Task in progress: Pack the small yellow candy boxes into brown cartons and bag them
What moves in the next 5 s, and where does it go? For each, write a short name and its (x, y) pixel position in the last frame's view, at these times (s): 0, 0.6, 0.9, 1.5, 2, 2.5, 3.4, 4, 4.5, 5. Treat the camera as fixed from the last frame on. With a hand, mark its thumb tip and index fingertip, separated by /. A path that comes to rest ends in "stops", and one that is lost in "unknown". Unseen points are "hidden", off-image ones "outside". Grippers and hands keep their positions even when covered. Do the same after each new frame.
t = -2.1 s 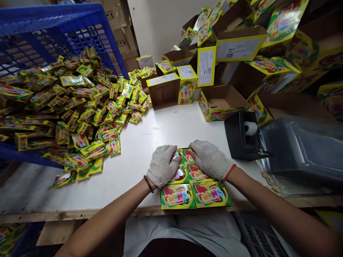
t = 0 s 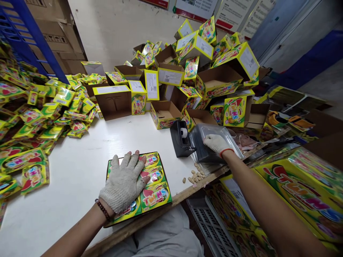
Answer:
yellow carton filled with candy boxes: (139, 187) (138, 187) (138, 186) (138, 187) (137, 188) (129, 195) (139, 188) (136, 189) stops
clear plastic lid: hidden hidden hidden (214, 142) (208, 141) (135, 154) (138, 187) stops
right hand: (205, 142)/(206, 144) (204, 141)/(209, 145) (204, 144)/(208, 145) (205, 142)/(207, 145) (215, 142)/(215, 143) (160, 144)/(160, 135) (153, 161)/(148, 155) (168, 197)/(162, 186) (190, 143)/(189, 147) (193, 155)/(194, 162)

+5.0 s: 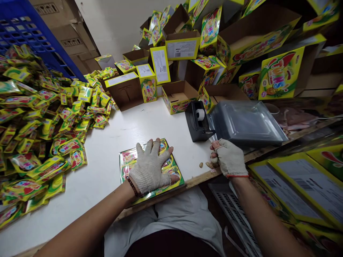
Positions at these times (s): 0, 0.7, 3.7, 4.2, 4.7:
yellow carton filled with candy boxes: (151, 171) (153, 169) (155, 144) stops
clear plastic lid: (150, 169) (152, 168) (153, 143) stops
left hand: (177, 177)/(171, 149) (177, 176)/(171, 147) (150, 170)/(158, 165) (150, 173)/(157, 159) (162, 165)/(162, 162)
right hand: (209, 139)/(212, 146) (173, 160)/(184, 157) unknown

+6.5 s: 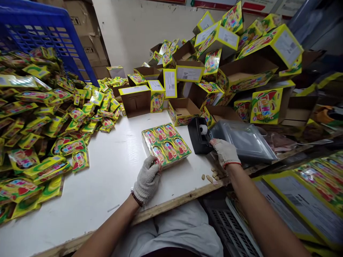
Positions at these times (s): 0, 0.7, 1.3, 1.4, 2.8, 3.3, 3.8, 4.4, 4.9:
yellow carton filled with candy boxes: (166, 146) (165, 146) (166, 145) (166, 145) (172, 152) hidden hidden hidden hidden
clear plastic lid: (166, 143) (165, 145) (165, 144) (166, 143) (172, 151) hidden hidden hidden hidden
open yellow carton with brown interior: (136, 101) (136, 101) (136, 101) (136, 101) (136, 101) (136, 101) (136, 101) (132, 103) (165, 133)
left hand: (157, 169)/(162, 165) (156, 168)/(160, 166) (161, 165)/(163, 161) (164, 165)/(164, 163) (161, 142)/(155, 134) (176, 165)/(173, 157) (152, 167)/(155, 162) (160, 171)/(161, 168) (160, 173)/(160, 172)
right hand: (211, 140)/(210, 144) (202, 151)/(204, 156) (165, 165)/(167, 173) (164, 164)/(167, 172) unknown

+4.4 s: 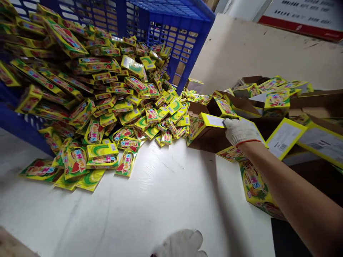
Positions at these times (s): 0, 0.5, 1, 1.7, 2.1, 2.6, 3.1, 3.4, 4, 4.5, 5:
open yellow carton with brown interior: (209, 133) (251, 224) hidden hidden hidden hidden outside stops
loose heap of small yellow candy boxes: (170, 123) (170, 123) (170, 123) (162, 137) (157, 147) (158, 153) (146, 195) (162, 225) stops
left hand: (193, 253)/(194, 246) outside (168, 224)/(169, 223) (121, 147)/(111, 133) (122, 151)/(120, 142) (135, 166)/(135, 152) outside/(173, 250) outside/(174, 243) outside outside outside/(156, 249)
right hand: (229, 129)/(224, 126) (255, 179)/(240, 174) (197, 137)/(191, 133) (162, 117)/(161, 119) (178, 111)/(175, 114) (160, 119)/(164, 115) (189, 174)/(182, 153) outside outside outside outside

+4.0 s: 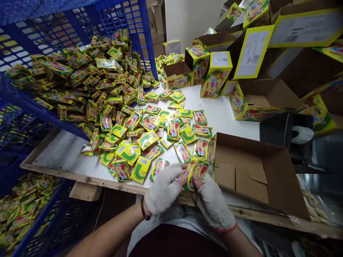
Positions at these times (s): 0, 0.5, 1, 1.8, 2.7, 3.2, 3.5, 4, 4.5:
stack of small yellow candy boxes: (197, 173) (200, 193) (188, 185) (199, 185) (190, 166) (179, 175) (180, 163) (176, 178) (177, 179)
left hand: (183, 172)/(189, 174) (184, 186)/(186, 174) (169, 178)/(166, 159) (180, 156)/(178, 156) (178, 151)/(180, 159) (171, 135)/(170, 129) unknown
right hand: (195, 173)/(186, 164) (197, 188)/(194, 182) (190, 176)/(181, 169) (194, 182)/(198, 171) (180, 171)/(197, 150) (180, 185)/(178, 159) (176, 173)/(187, 146) (179, 196)/(185, 161) (175, 189)/(176, 161)

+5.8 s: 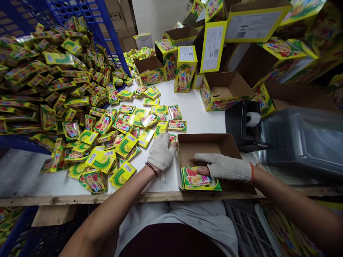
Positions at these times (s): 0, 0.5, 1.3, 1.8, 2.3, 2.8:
open yellow carton with brown interior: (212, 161) (208, 159) (206, 161) (206, 157) (204, 160) (204, 161)
stack of small yellow candy boxes: (198, 178) (202, 180) (204, 185) (200, 185) stops
left hand: (173, 143)/(171, 141) (188, 168)/(176, 151) (208, 200)/(201, 180) (195, 190)/(199, 170) (191, 192)/(198, 172) (195, 196)/(195, 180)
right hand: (195, 171)/(189, 162) (200, 157)/(201, 170) (200, 170)/(202, 171) (196, 170)/(201, 175) (191, 170)/(196, 178) (193, 169)/(195, 176)

